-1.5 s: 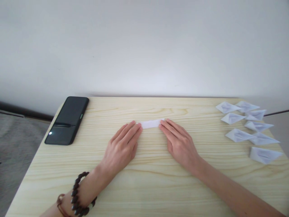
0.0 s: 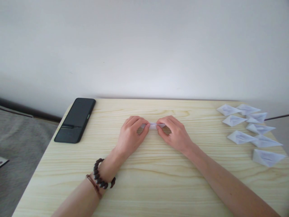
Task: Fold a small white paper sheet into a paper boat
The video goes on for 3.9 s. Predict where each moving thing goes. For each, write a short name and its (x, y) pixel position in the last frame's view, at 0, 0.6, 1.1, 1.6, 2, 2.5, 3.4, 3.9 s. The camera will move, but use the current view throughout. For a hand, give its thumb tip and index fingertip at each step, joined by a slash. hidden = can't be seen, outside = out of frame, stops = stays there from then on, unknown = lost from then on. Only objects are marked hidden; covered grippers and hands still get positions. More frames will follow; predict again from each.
left hand: (148, 125)/(149, 126) (149, 126)/(150, 127) (150, 128)/(151, 125) (148, 132)/(152, 127) (149, 128)/(150, 125) (152, 130)/(153, 126) (149, 128)/(152, 123) (143, 124)/(144, 121)

